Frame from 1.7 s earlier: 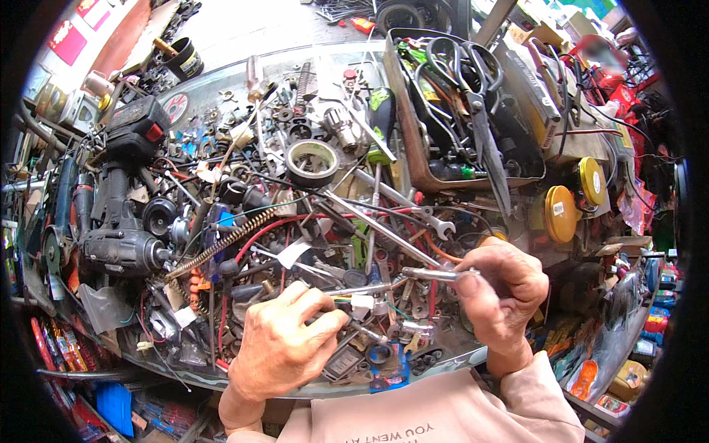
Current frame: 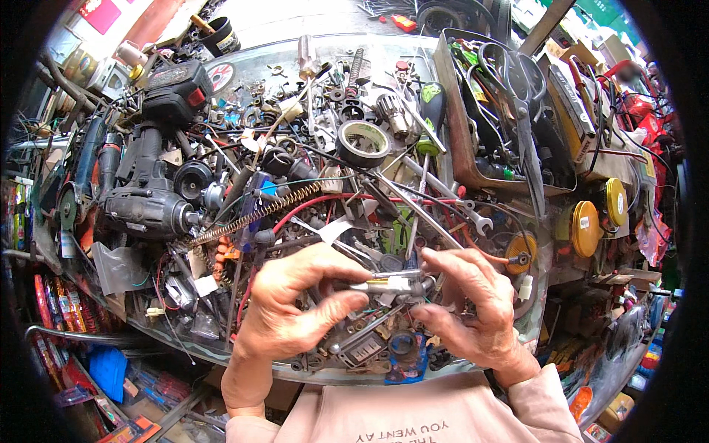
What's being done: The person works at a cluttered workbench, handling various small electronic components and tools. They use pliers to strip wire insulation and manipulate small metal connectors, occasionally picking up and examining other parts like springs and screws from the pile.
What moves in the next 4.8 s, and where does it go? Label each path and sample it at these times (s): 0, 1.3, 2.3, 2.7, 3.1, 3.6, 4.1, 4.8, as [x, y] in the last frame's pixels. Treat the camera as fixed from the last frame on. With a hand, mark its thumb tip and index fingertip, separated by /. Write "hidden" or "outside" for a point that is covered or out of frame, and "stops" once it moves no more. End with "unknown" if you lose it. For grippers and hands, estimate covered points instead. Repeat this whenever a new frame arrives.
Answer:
long steel bolt with nut: [397, 275] [409, 258] [408, 252] stops
metal spacer tube: [371, 287] hidden [233, 262] [254, 277] [231, 271] [227, 266] [238, 272] [271, 287]
black cylindrical part: hidden hidden [314, 297] [314, 297] [314, 297] [330, 283] [343, 279] [325, 279]
chrome socket wrench: [371, 327] [371, 327] [371, 327] [371, 327] [368, 318] [383, 278] [390, 267] [397, 272]
left hand: [364, 301]/[362, 275] [332, 323]/[335, 309] [221, 260]/[227, 246] [246, 270]/[254, 241] [232, 287]/[223, 236] [224, 277]/[220, 231] [233, 280]/[233, 240] [264, 301]/[267, 262]
right hand: [414, 306]/[422, 256] [432, 267]/[441, 261] [397, 345]/[405, 342] [387, 332]/[394, 325] [385, 325]/[401, 320] [344, 333]/[326, 303] [323, 328]/[327, 313] [320, 308]/[316, 299]

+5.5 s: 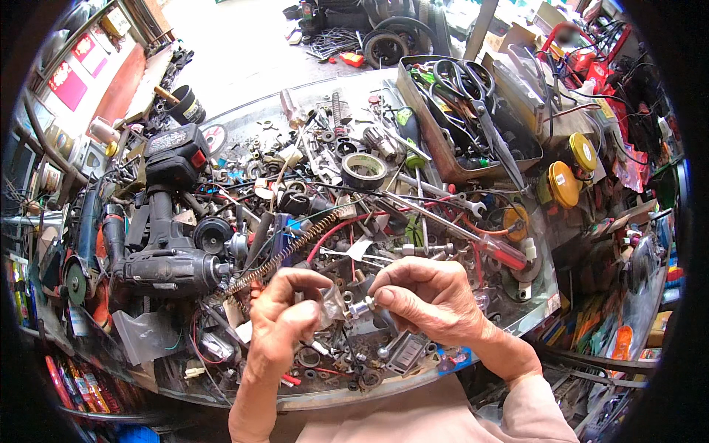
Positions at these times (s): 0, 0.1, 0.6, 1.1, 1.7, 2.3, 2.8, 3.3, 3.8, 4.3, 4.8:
left hand: [317, 302]/[323, 278] [344, 316]/[343, 291] [357, 317]/[350, 294] [358, 323]/[345, 304] [341, 316]/[338, 305] [346, 320]/[338, 306] [342, 314]/[338, 316] [343, 311]/[335, 314] [339, 305]/[333, 303] [343, 307]/[337, 301] [345, 307]/[338, 297]
right hand: [378, 294]/[368, 290] [377, 296]/[367, 290] [372, 314]/[366, 293] [375, 318]/[369, 293] [370, 315]/[362, 281] [367, 333]/[360, 302] [371, 325]/[366, 304] [367, 323]/[362, 294] [368, 316]/[366, 277] [369, 309]/[365, 288] [369, 310]/[366, 278]

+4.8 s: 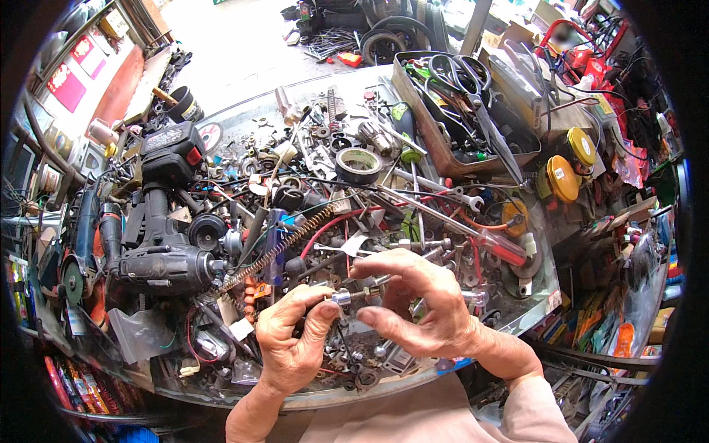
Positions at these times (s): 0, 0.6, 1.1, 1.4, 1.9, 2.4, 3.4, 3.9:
short bolt with silver sleeve and nut: [350, 296] [349, 295] [348, 292] [346, 291] [338, 287] [355, 304] [354, 303] [346, 307]
left hand: [339, 305]/[331, 295] [341, 304]/[334, 289] [332, 301]/[326, 288] [332, 301]/[326, 287] [326, 297]/[323, 285] [347, 314]/[346, 291] [340, 302]/[336, 288] [337, 304]/[334, 297]
right hand: [363, 308]/[360, 274] [361, 304]/[357, 271] [365, 303]/[359, 272] [364, 305]/[359, 273] [371, 284]/[369, 253] [361, 311]/[359, 299] [354, 309]/[356, 293] [351, 321]/[350, 304]

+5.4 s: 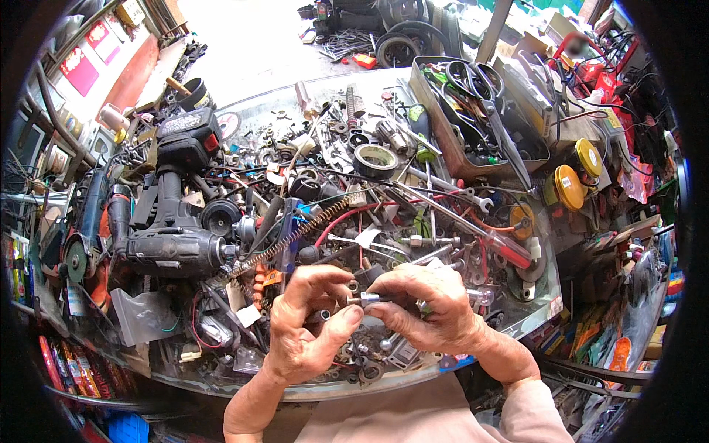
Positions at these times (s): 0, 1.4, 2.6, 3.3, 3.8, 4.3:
short bolt with silver sleeve and nut: [367, 299] [370, 301] [330, 257] [296, 247] [268, 238] [277, 240]
red-handled long screwdriver: [468, 226] [468, 226] [467, 227] [488, 215] [421, 241] [414, 248]
left hand: [350, 300]/[344, 283] [353, 302]/[350, 301] [306, 255]/[328, 250] [270, 245]/[292, 240] [241, 240]/[264, 227] [250, 243]/[269, 225]
right hand: [370, 316]/[373, 290] [373, 314]/[373, 293] [492, 263]/[494, 238] [521, 243]/[526, 234] [486, 263]/[503, 230] [481, 267]/[496, 235]

